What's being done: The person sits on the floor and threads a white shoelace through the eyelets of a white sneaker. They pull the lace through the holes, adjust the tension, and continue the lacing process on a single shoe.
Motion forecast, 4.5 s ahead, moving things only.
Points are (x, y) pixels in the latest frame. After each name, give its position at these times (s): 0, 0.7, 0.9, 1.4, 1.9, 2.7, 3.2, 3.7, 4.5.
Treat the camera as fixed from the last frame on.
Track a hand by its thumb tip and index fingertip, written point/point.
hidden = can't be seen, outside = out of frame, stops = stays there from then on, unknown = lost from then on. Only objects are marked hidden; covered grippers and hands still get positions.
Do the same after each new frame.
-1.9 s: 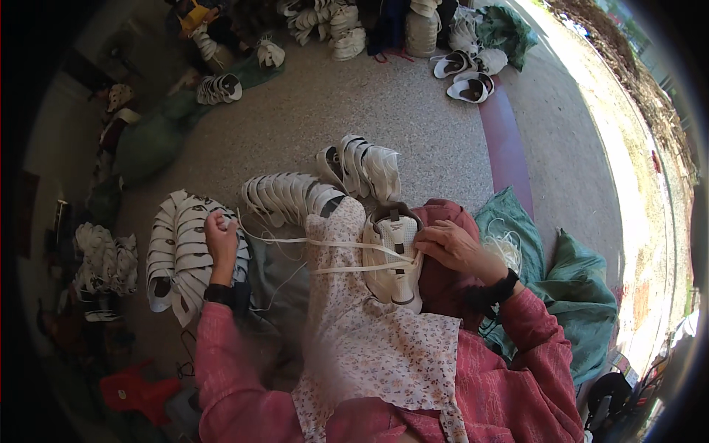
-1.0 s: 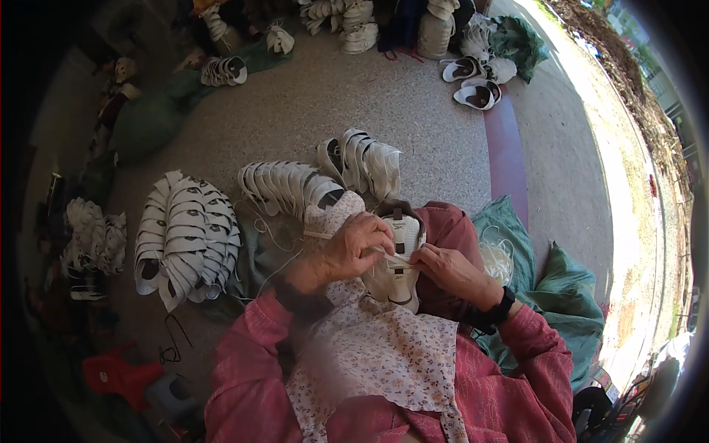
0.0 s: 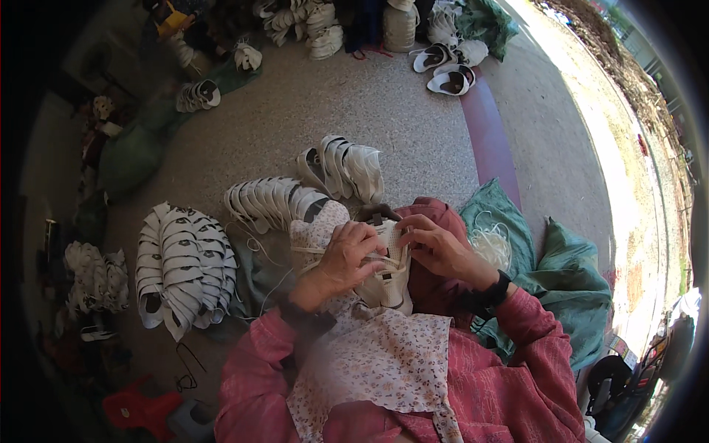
white shoelace: (388, 262) (349, 258) (350, 257) (348, 260) (395, 264) (349, 280) (367, 276) (373, 274) (361, 278)
left hand: (381, 265)/(378, 255) outside outside (340, 305)/(353, 308) (250, 263)/(253, 256) (171, 301)/(178, 295) (347, 266)/(348, 265) (368, 273)/(362, 273) (366, 278)/(360, 265)
right hand: (416, 252)/(405, 244) (401, 259)/(392, 249) (394, 262)/(392, 251) (393, 266)/(391, 254) (512, 207)/(508, 207) (396, 268)/(397, 261) (378, 270)/(382, 273) (375, 273)/(381, 270) (376, 271)/(372, 266)

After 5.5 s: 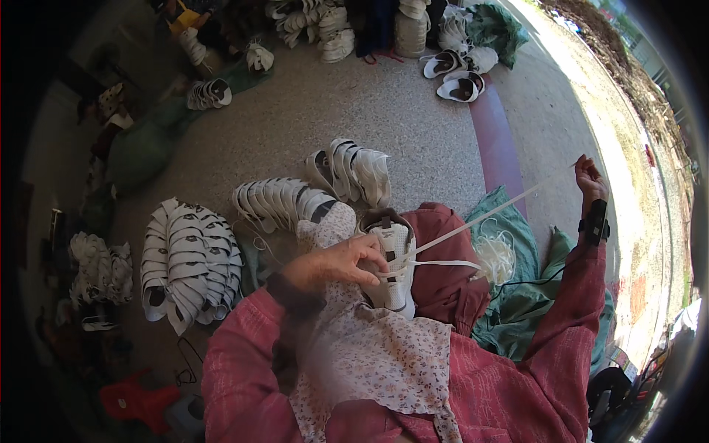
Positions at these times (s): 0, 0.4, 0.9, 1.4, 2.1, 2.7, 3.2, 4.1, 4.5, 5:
white shoelace: (419, 253) (408, 249) (399, 243) (390, 262) (402, 257) (398, 259) (366, 267) (394, 264) (393, 262) (402, 262)
left hand: (374, 287)/(383, 275) (387, 268)/(393, 256) (347, 238)/(351, 241) (253, 275)/(246, 262) (384, 256)/(375, 259) (374, 284)/(363, 274) (269, 278)/(266, 282) outside outside (394, 299)/(401, 280)
right hand: (584, 160)/(582, 154) (437, 239)/(433, 233) (460, 229)/(453, 241) (517, 229)/(520, 218) (430, 250)/(427, 244) (459, 235)/(464, 221) (470, 222)/(461, 224) (553, 252)/(550, 249) (496, 228)/(492, 226) (417, 261)/(418, 260)

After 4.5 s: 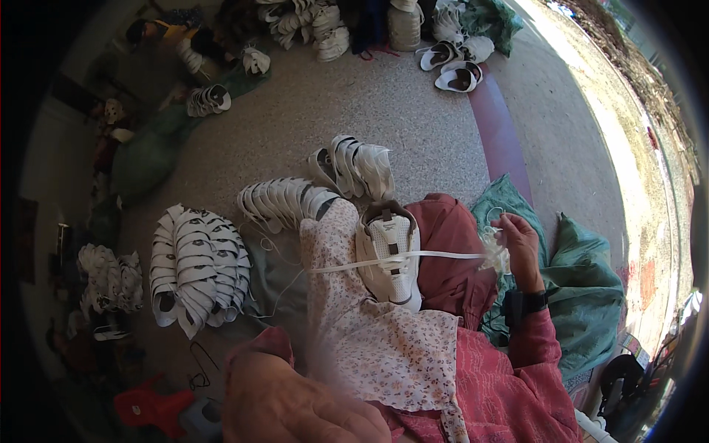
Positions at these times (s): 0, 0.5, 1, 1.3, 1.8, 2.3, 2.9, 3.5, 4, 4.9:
white shoelace: (401, 256) (409, 255) (406, 257) (404, 256) (407, 257) (412, 259) (399, 255) (377, 248) (367, 242) (367, 242)
left hand: outside (398, 293)/(404, 273) (400, 260)/(403, 248) (395, 260)/(404, 250) (399, 258)/(407, 251) (402, 252)/(404, 247) (367, 227)/(366, 226) (288, 211)/(285, 197) (488, 273)/(480, 248) (490, 279)/(491, 255)
right hand: (504, 218)/(499, 215) (424, 254)/(425, 252) (420, 257)/(420, 257) (417, 256)/(420, 256) (417, 256)/(419, 248) (417, 253)/(415, 238) (411, 240)/(412, 232) (408, 224)/(409, 228) (404, 221)/(406, 215) (400, 227)/(402, 221)

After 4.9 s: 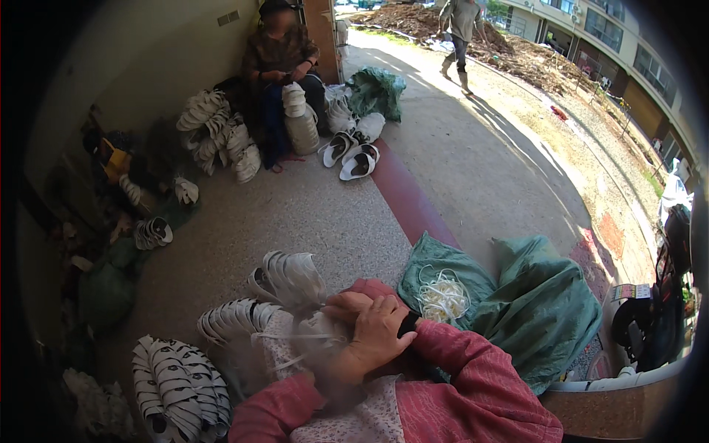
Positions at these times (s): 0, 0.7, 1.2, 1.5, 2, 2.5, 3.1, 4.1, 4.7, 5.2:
white shoelace: (297, 338) (297, 338) (297, 338) (297, 338) (297, 338) (297, 338) (297, 338) (315, 344) stops
left hand: (413, 333)/(405, 315) (412, 329)/(398, 309) (410, 329)/(398, 316) (409, 333)/(396, 319) (407, 320)/(399, 325) (402, 316)/(403, 319) (402, 307)/(396, 312) (285, 350)/(284, 348) (299, 362)/(294, 363) (277, 363)/(275, 357)
right hand: (327, 318)/(329, 312) (330, 313)/(329, 303) (329, 316)/(330, 308) (331, 320)/(333, 314) (325, 312)/(328, 306) (349, 299)/(330, 303) (324, 313)/(327, 308) (354, 296)/(360, 297) (347, 334)/(351, 341) (353, 332)/(351, 331)

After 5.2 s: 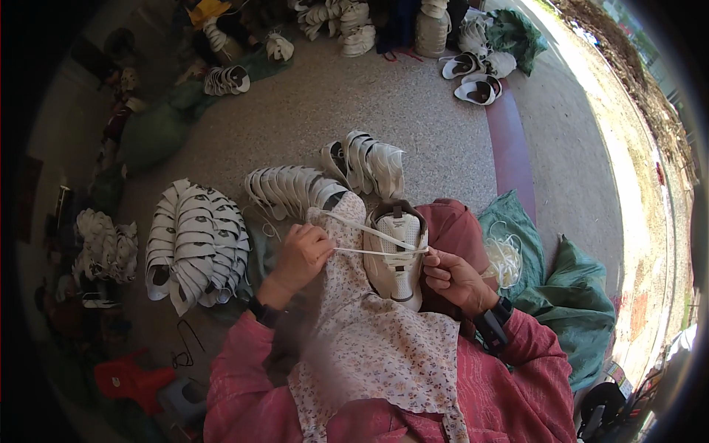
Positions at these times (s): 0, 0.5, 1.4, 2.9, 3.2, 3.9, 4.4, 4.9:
white shoelace: (388, 250) (398, 254) (394, 245) (359, 256) (357, 260) (396, 253) (412, 252) (400, 255)
left hand: (331, 253)/(333, 245) (385, 238)/(375, 219) (364, 228)/(363, 219) (189, 255)/(193, 246) (173, 259)/(176, 249) (351, 237)/(353, 238) (374, 255)/(367, 256) (376, 246)/(374, 239)
right hand: (432, 254)/(431, 252) (430, 251)/(428, 258) (421, 224)/(417, 225) (422, 243)/(419, 234) (410, 242)/(412, 243) (445, 236)/(442, 237) (522, 254)/(523, 260) (420, 242)/(415, 237)

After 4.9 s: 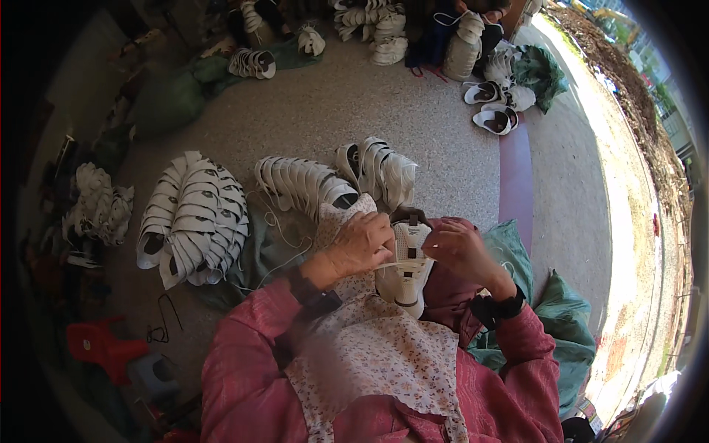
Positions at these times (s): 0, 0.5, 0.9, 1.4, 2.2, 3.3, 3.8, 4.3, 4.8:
white shoelace: (405, 262) (386, 269) (428, 258) (433, 250) (431, 254) (431, 252) (405, 254) (393, 252) (411, 259)
left hand: (387, 250)/(387, 242) (384, 261)/(381, 246) (403, 273)/(395, 258) (389, 273)/(389, 265) (425, 231)/(419, 220) (423, 257)/(417, 247) (283, 198)/(308, 215) (171, 215)/(180, 206) (399, 248)/(397, 247)
right hand: (431, 251)/(428, 246) (398, 259)/(395, 253) (468, 209)/(465, 211) (578, 207)/(578, 201) (528, 226)/(520, 228) (435, 260)/(435, 268) (588, 259)/(586, 262) (553, 246)/(553, 234) (429, 256)/(429, 252)

